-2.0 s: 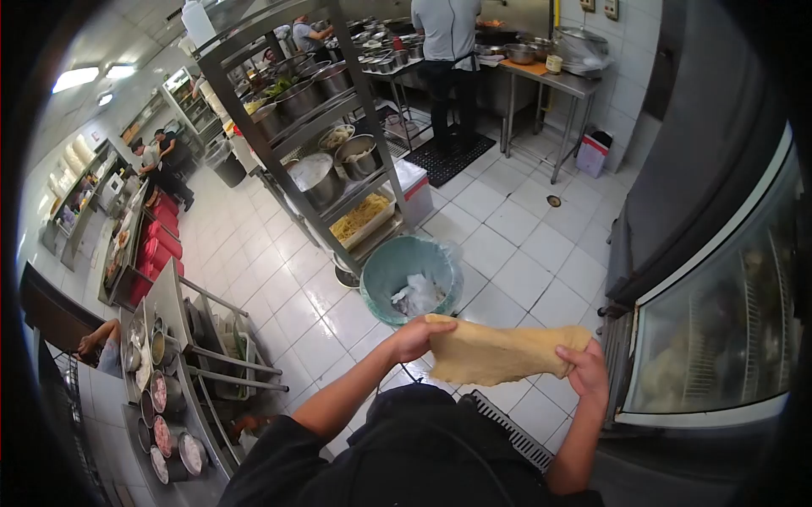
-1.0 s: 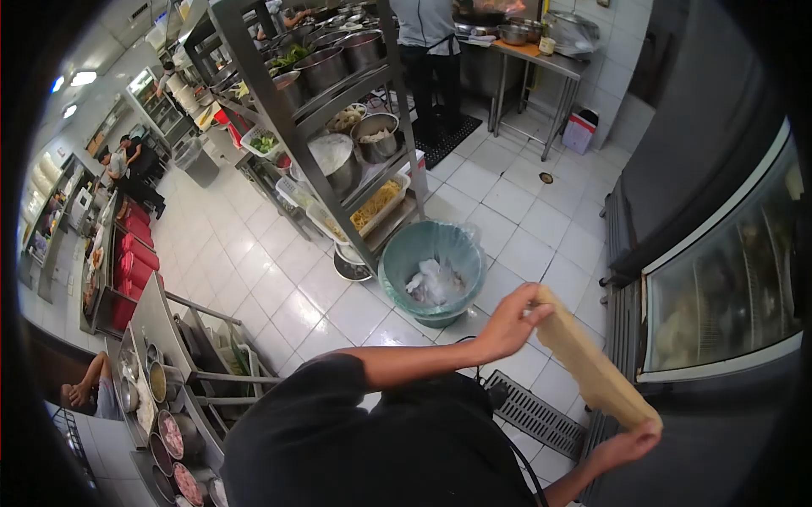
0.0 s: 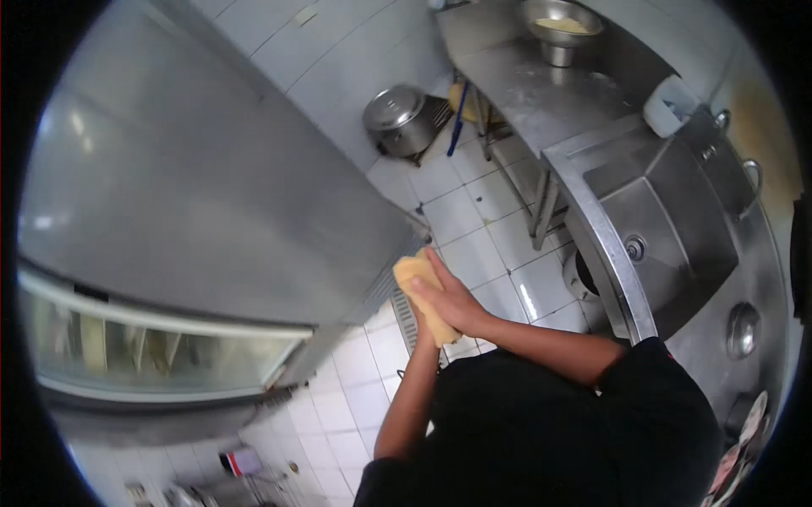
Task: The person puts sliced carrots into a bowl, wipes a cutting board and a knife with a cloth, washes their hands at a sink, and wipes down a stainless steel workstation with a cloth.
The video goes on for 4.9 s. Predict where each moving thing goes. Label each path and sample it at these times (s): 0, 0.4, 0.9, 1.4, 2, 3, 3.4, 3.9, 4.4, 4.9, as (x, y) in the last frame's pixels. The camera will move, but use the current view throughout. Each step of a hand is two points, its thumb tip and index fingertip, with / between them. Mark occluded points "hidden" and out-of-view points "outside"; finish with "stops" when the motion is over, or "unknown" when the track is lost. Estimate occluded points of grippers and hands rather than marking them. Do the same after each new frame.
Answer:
yellow cloth: (422, 294) (459, 196) (583, 134) (603, 83) (619, 105) (506, 72) (566, 125) (621, 102) (580, 78) (511, 56)
left hand: (419, 277)/(419, 266) (416, 210)/(411, 200) (457, 134)/(456, 130) (457, 52)/(454, 51) (461, 17)/(455, 13) stops
right hand: (417, 282)/(426, 254) (471, 179)/(455, 179) (606, 125)/(594, 119) (610, 75)/(620, 79) (611, 98)/(627, 106) (486, 73)/(492, 64) (549, 115)/(569, 121) (602, 89)/(616, 90) (559, 75)/(570, 70) (489, 56)/(494, 49)

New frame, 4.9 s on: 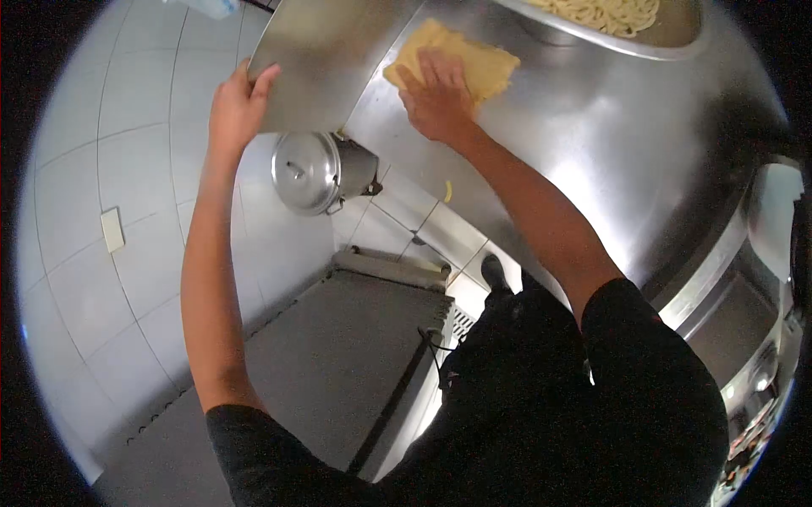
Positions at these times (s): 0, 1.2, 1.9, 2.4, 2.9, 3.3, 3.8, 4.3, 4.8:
yellow cloth: (453, 67) (602, 197) (689, 99) (661, 134) (457, 8) outside outside (313, 57) (483, 84)
left hand: (278, 66)/(265, 69) (275, 66)/(264, 62) (278, 64)/(267, 70) (276, 66)/(265, 64) (269, 69)/(259, 74) (267, 63)/(259, 73) (257, 59)/(255, 77) stops
right hand: (405, 98)/(406, 66) (567, 191)/(591, 163) (667, 78)/(685, 69) (633, 118)/(655, 102) (426, 8)/outside outside outside (292, 73)/(308, 37) (442, 104)/(440, 66)

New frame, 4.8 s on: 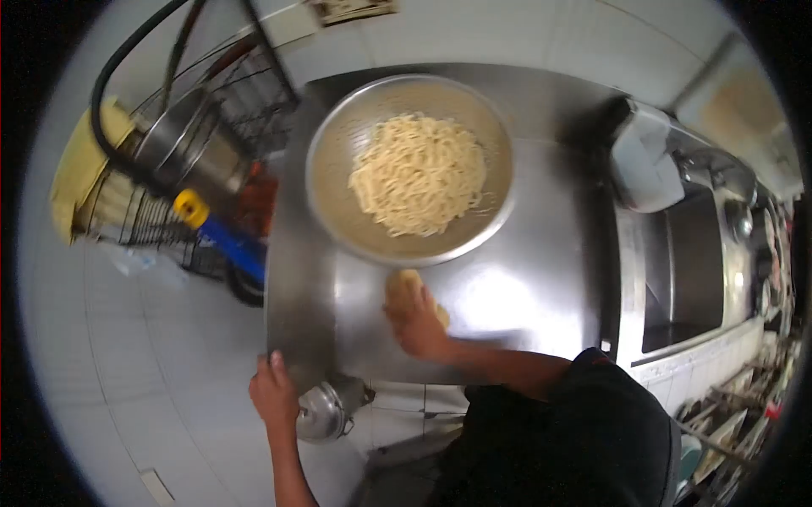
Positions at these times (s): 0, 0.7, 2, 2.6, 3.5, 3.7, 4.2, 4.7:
yellow cloth: (414, 298) (567, 94) (700, 59) (697, 33) (649, 38) (641, 13) (554, 170) (412, 280)
left hand: (276, 354)/(273, 364) (277, 352)/(277, 364) (282, 359)/(273, 356) (280, 360)/(275, 358) (274, 359)/(272, 365) (275, 355)/(273, 362) (274, 352)/(267, 353) (281, 382)/(264, 376)
right hand: (397, 327)/(382, 302) (546, 100)/(564, 95) (688, 42)/(690, 45) (675, 8)/(691, 13) (634, 40)/(646, 28) (617, 20)/(629, 0) (529, 168)/(532, 152) (395, 302)/(381, 287)

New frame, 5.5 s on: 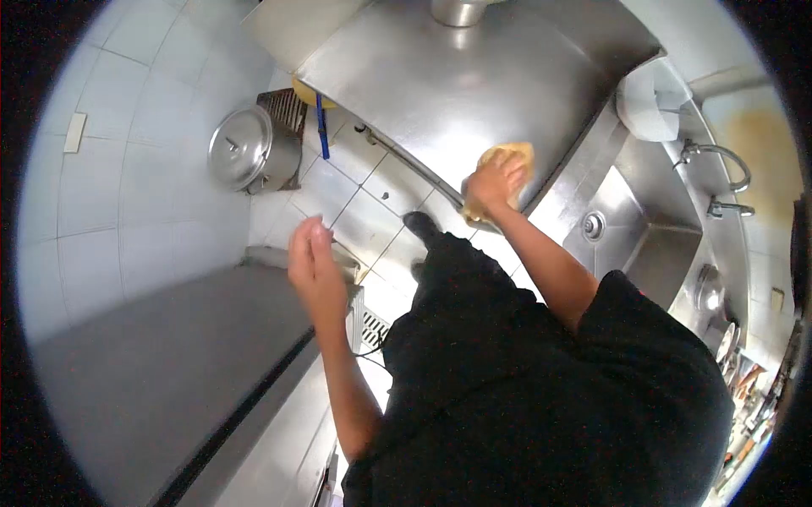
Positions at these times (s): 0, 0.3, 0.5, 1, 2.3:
yellow cloth: (501, 177) (544, 152) (566, 122) (550, 44) (368, 200)
left hand: (315, 228)/(320, 217) (335, 248)/(340, 242) (348, 233)/(350, 234) (368, 214)/(363, 222) (352, 357)/(344, 347)
right hand: (481, 171)/(505, 149) (527, 137)/(539, 133) (555, 102)/(561, 106) (532, 33)/(537, 20) (361, 183)/(352, 173)

